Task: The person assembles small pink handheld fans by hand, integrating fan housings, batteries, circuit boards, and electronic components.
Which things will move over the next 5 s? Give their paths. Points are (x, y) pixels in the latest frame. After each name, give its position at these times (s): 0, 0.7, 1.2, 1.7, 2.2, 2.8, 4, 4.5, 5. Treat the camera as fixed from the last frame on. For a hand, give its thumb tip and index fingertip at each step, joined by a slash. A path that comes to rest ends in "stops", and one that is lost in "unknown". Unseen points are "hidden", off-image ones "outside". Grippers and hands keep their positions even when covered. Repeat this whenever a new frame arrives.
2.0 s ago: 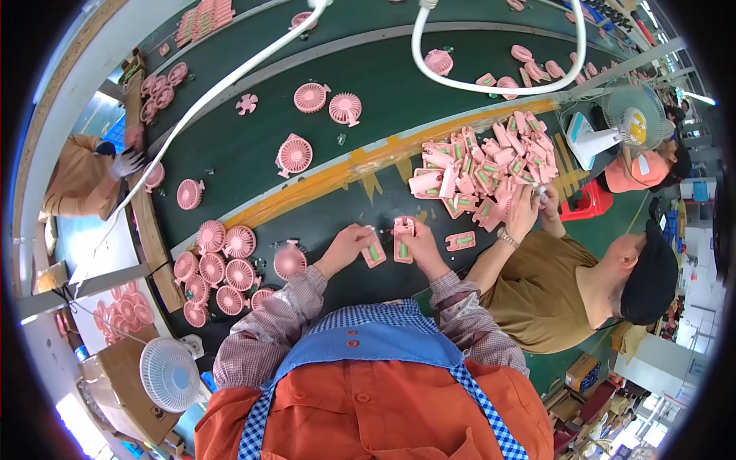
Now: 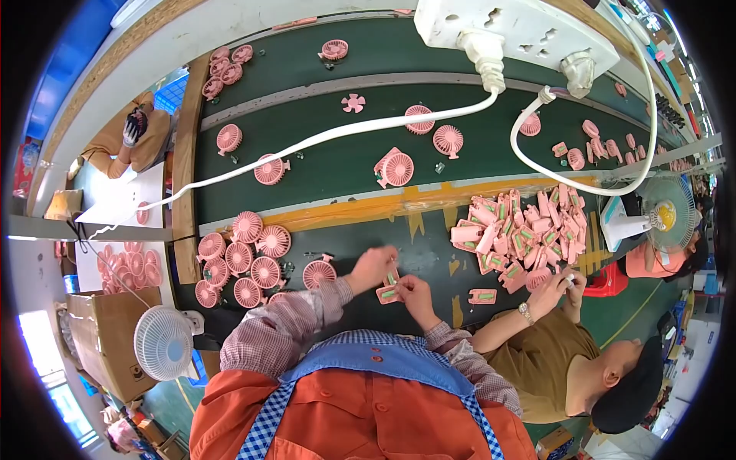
pink fan handle with green battery: (390, 294) (389, 296) (377, 301) (380, 294) (391, 291) (408, 300) (416, 295) (419, 286) (398, 290)
round pink fan head with circuit board: (270, 169) (270, 169) (270, 169) (326, 184) (363, 270) (382, 357) (399, 365) (395, 337) (383, 334)
left hand: (395, 263)/(392, 256) (376, 182)/(377, 174) (321, 155)/(330, 142) (321, 157)/(322, 154) (334, 210)/(332, 208) (373, 283)/(374, 279) (384, 290)/(383, 293) (386, 295)/(392, 290) (389, 303)/(393, 300)
right hand: (398, 285)/(397, 288) (397, 291)/(396, 292) (385, 294)/(384, 293) (382, 291)/(383, 290) (390, 282)/(388, 283) (409, 303)/(408, 302) (393, 312)/(401, 306) (407, 299)/(409, 296) (408, 305)/(410, 303)

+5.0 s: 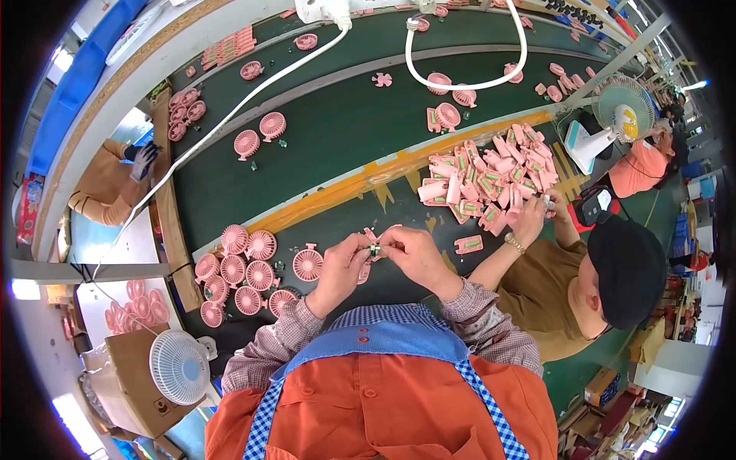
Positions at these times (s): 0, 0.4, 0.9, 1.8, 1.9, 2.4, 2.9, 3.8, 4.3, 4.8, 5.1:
pink fan handle with green battery: (373, 239) (371, 240) (384, 252) (367, 165) (370, 132) (307, 86) (372, 134) stops
round pink fan head with circuit board: (362, 270) (362, 273) (364, 249) (363, 183) (368, 150) (320, 110) (390, 132) stops
pink fan handle with green battery: (468, 244) (468, 244) (468, 244) (468, 244) (468, 244) (468, 244) (411, 240) (378, 241) (381, 247) (389, 241) (380, 248)
round pink fan head with circuit board: (246, 143) (246, 143) (246, 143) (246, 143) (246, 143) (246, 143) (246, 143) (313, 120) (337, 203) (383, 235) (373, 264)
left hand: (367, 252)/(369, 248) (370, 253)/(372, 248) (366, 251)/(369, 246) (334, 209)/(335, 210) (326, 192)/(327, 193) (303, 159)/(307, 158) (294, 163)/(293, 161) (275, 160)/(273, 155) (275, 201)/(273, 198) (327, 231)/(323, 220) (349, 246)/(345, 237)
right hand: (384, 248)/(386, 246) (389, 245)/(388, 243) (382, 247)/(386, 248) (407, 247)/(407, 240) (430, 254)/(430, 246) (455, 259)/(455, 251) (411, 252)/(406, 248) (382, 237)/(376, 234) (382, 243)/(375, 234) (399, 235)/(392, 237) (389, 242)/(386, 245)

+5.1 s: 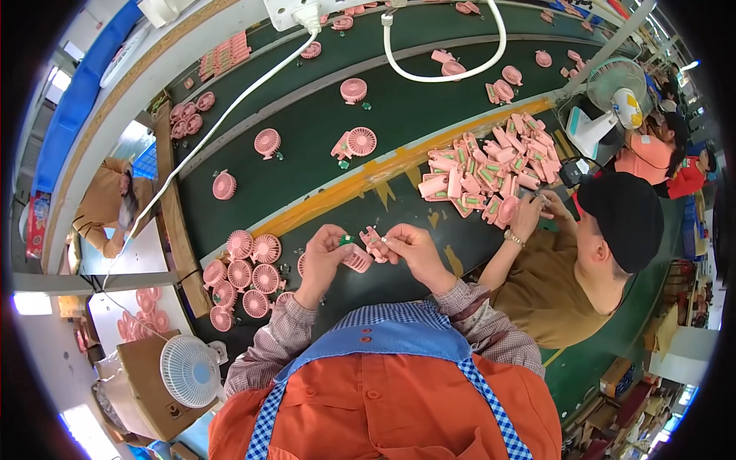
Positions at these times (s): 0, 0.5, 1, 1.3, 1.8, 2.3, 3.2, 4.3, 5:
pink fan handle with green battery: (378, 245) (376, 238) (377, 228) (374, 229) (374, 229) (374, 221) (304, 136) (328, 139) (328, 139)
round pink fan head with circuit board: (357, 259) (365, 243) (366, 236) (362, 238) (357, 234) (360, 228) (326, 146) (370, 107) (370, 107)
pink fan handle with green battery: hidden hidden hidden hidden hidden hidden hidden (392, 232) (375, 233)
pink fan handle with green battery: hidden hidden hidden hidden hidden hidden (423, 193) (399, 192) (399, 192)
pink fan handle with green battery: hidden hidden hidden hidden hidden hidden (416, 205) (388, 213) (388, 213)
left hand: (349, 244)/(344, 235) (369, 249)/(368, 240) (372, 246)/(373, 240) (365, 243)/(371, 239) (367, 246)/(370, 247) (361, 237)/(364, 237) (299, 155)/(305, 153) (379, 238)/(381, 242) (325, 174)/(322, 176)
right hand: (388, 238)/(385, 242) (378, 240)/(378, 240) (380, 241)/(383, 241) (380, 239)/(382, 238) (381, 243)/(385, 246) (371, 238)/(374, 235) (418, 216)/(419, 198) (408, 232)/(408, 223) (374, 230)/(374, 234)

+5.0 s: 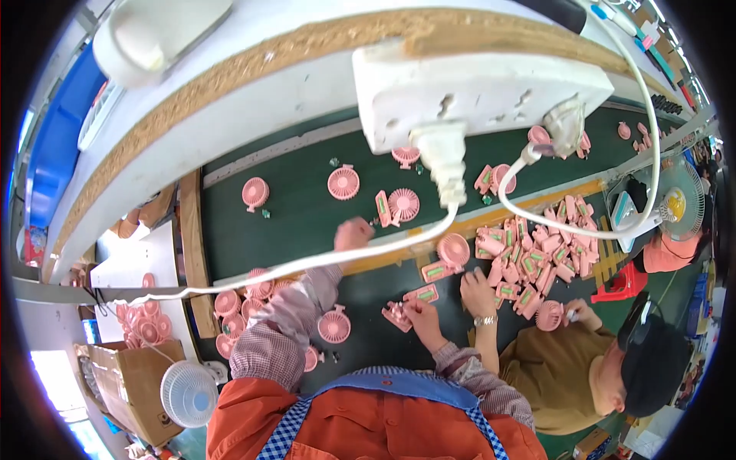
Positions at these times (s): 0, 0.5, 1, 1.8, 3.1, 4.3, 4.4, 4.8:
round pink fan head with circuit board: (343, 183) (343, 192) (344, 203) (377, 352) (388, 353) (375, 239) (390, 227) (390, 231)
pink fan handle with green battery: (401, 310) (397, 312) (398, 322) (395, 394) (397, 385) (383, 212) (394, 200) (395, 199)
left hand: (358, 233)/(354, 233) (329, 164)/(327, 160) (330, 195)/(328, 185) (383, 324)/(385, 315) (384, 328)/(387, 327) (373, 214)/(375, 213) (375, 201)/(378, 200) (346, 196)/(345, 188)
right hand: (401, 307)/(400, 312) (397, 324)/(396, 327) (393, 328)/(390, 327) (402, 334)/(402, 331) (402, 328)/(405, 328) (478, 296)/(483, 285) (479, 295)/(482, 286) (470, 297)/(473, 295)

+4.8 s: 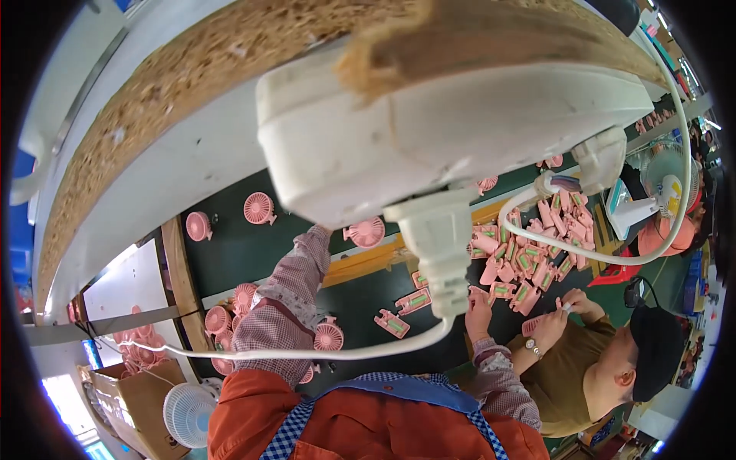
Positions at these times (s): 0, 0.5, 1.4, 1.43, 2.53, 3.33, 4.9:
round pink fan head with circuit board: (259, 208) (259, 208) (361, 295) (364, 297) (383, 335) (377, 331) (375, 356)
pink fan handle with green battery: (478, 294) (433, 305) (385, 345) (383, 346) (389, 366) (389, 356) (396, 364)
left hand: (336, 196)/(334, 188) (334, 203)/(334, 199) (344, 300)/(347, 295) (348, 306)/(352, 301) (374, 340)/(378, 339) (374, 346)/(377, 343) (371, 352)/(373, 350)
right hand: (468, 297)/(471, 295) (434, 298)/(430, 297) (387, 330)/(385, 331) (384, 331)/(382, 330) (390, 341)/(393, 344) (388, 345)/(396, 347) (387, 359)/(396, 360)

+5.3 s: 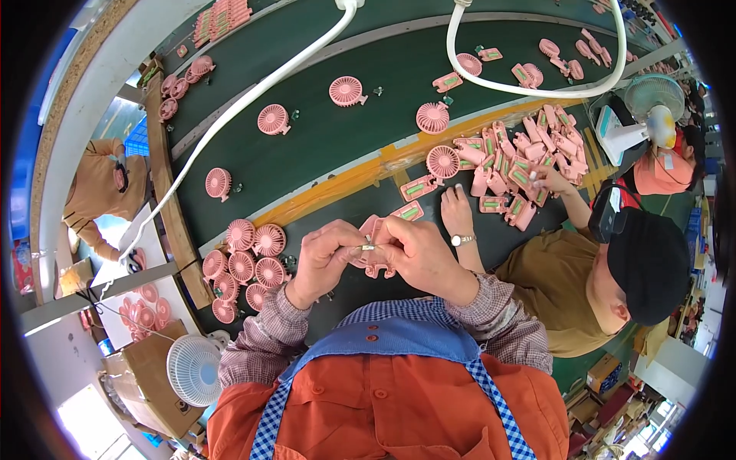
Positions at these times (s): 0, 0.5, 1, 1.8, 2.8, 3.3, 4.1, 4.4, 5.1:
round pink fan head with circuit board: (363, 253) (360, 228) (360, 235) (359, 236) (359, 141) (317, 134) (348, 121) stops
pink fan handle with green battery: (376, 238) (376, 253) (378, 264) (377, 255) (357, 127) (302, 150) (331, 137) stops
round pink fan head with circuit board: (217, 183) (217, 183) (217, 183) (217, 183) (217, 183) (217, 183) (217, 183) (249, 132) (304, 289)
pink fan handle with green battery: (493, 205) (493, 205) (493, 205) (493, 205) (493, 205) (476, 201) (383, 189) (373, 200) (351, 237)
left hand: (361, 247)/(364, 243) (359, 245)/(361, 242) (360, 247)/(362, 244) (364, 253)/(361, 248) (333, 148)/(337, 147) (311, 168)/(312, 166) (301, 161)/(302, 159) (304, 177)/(298, 168) (353, 246)/(346, 239)
right hand: (375, 250)/(386, 245) (377, 246)/(387, 245) (378, 248)/(386, 247) (379, 246)/(387, 244) (503, 196)/(505, 193) (499, 194)/(496, 195) (404, 195)/(393, 194) (393, 201)/(384, 205) (359, 242)/(363, 241)

